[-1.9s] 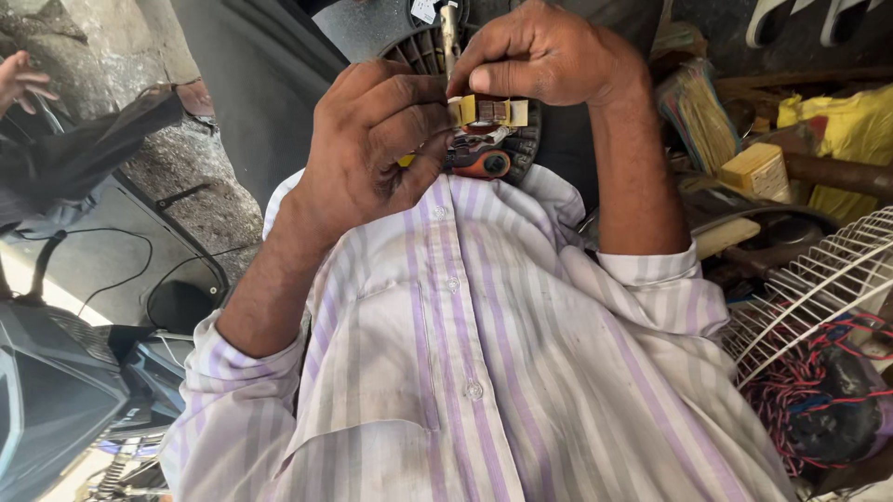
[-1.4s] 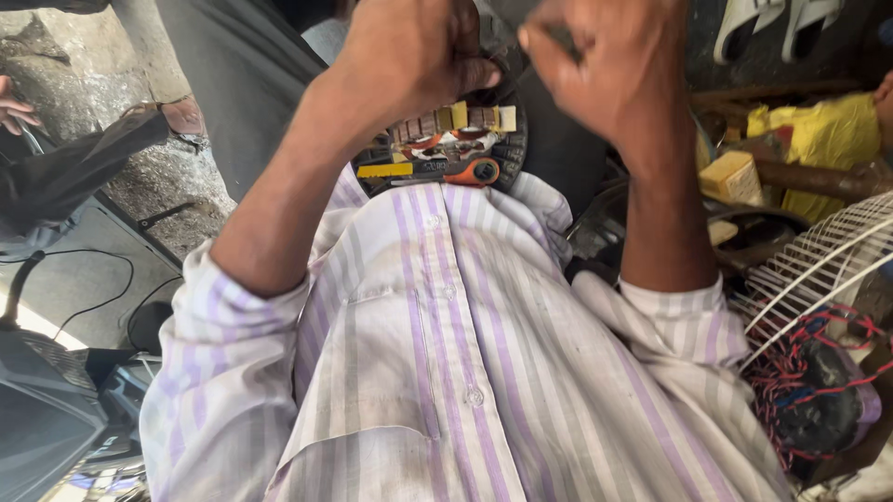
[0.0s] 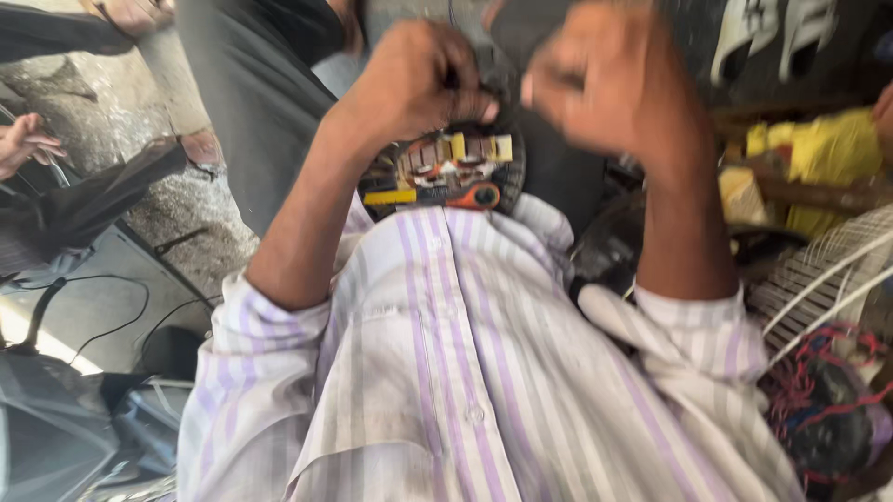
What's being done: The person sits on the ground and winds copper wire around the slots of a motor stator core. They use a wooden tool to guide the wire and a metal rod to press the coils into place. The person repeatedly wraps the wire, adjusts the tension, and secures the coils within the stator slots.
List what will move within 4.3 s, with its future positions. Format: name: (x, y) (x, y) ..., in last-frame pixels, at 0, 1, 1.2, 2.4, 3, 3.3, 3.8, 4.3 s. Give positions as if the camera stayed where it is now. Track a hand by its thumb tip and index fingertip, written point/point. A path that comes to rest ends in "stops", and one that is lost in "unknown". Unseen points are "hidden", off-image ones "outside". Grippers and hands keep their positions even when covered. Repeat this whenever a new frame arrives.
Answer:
thin copper wire: (513, 103) (478, 172) (477, 126) (511, 152) (491, 154) (456, 150) (482, 190) (501, 138)
left hand: (499, 101)/(474, 86) (459, 202)/(464, 190) (474, 143)/(458, 133) (485, 187)/(487, 174) (486, 115)/(482, 109) (459, 197)/(436, 204) (479, 153)/(470, 149) (491, 128)/(476, 108)
right hand: (516, 97)/(522, 90) (481, 185)/(485, 175) (497, 62)/(505, 60) (529, 142)/(535, 130) (507, 176)/(513, 175) (477, 137)/(481, 126) (503, 234)/(505, 227) (522, 155)/(534, 150)

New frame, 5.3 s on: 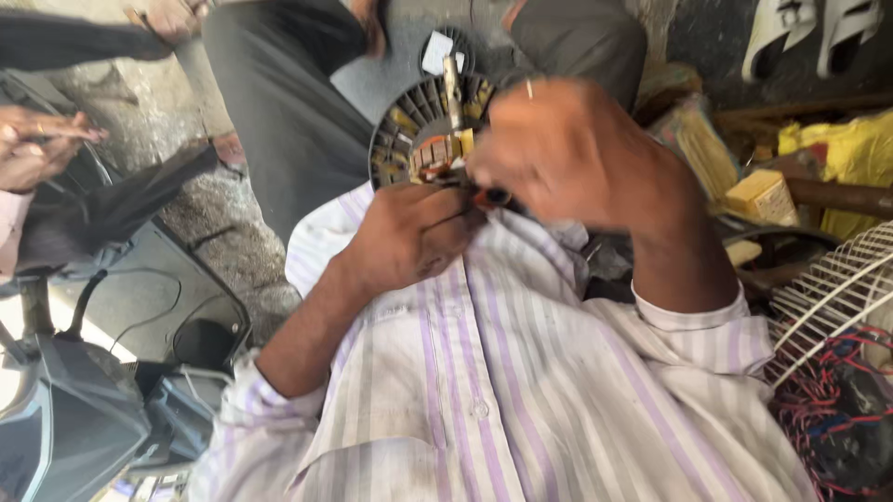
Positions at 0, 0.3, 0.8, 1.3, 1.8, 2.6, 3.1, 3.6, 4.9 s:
thin copper wire: (472, 179) (514, 54) (442, 130) hidden hidden hidden hidden hidden (471, 84)
left hand: (458, 201)/(446, 214) (497, 82)/(464, 74) (453, 195)/(442, 188) (320, 70)/(327, 69) (356, 88)/(357, 88) (360, 95)/(361, 94) (364, 99)/(364, 97) (366, 102)/(366, 100) (431, 137)/(426, 129)
right hand: (494, 175)/(496, 164) (502, 72)/(510, 56) (458, 105)/(455, 89) (512, 56)/(515, 33) (490, 77)/(484, 76) (469, 82)/(469, 81) (467, 87)/(469, 96) (454, 98)/(460, 116) (519, 65)/(509, 38)

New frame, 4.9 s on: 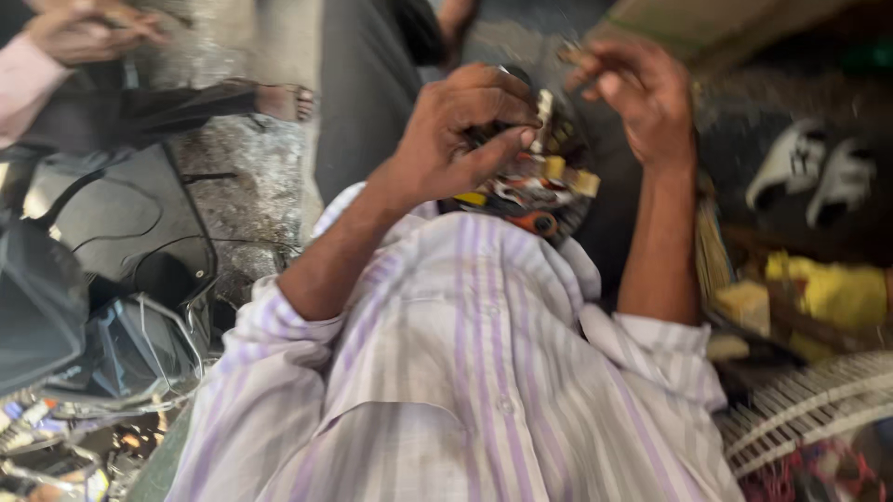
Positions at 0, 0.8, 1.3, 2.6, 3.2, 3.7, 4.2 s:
thin copper wire: (555, 98) (556, 178) (639, 111) (558, 172) (580, 134) (636, 95) (566, 141)
left hand: (512, 136)/(510, 127) (568, 124)/(568, 112) (614, 121)/(598, 110) (571, 122)/(566, 111) (588, 108)/(586, 92) (613, 126)/(596, 114) (543, 180)/(536, 182)
right hand: (598, 94)/(594, 66) (558, 227)/(571, 233) (626, 117)/(628, 112) (564, 233)/(578, 230) (598, 156)/(607, 150) (627, 87)/(637, 75) (584, 126)/(588, 116)

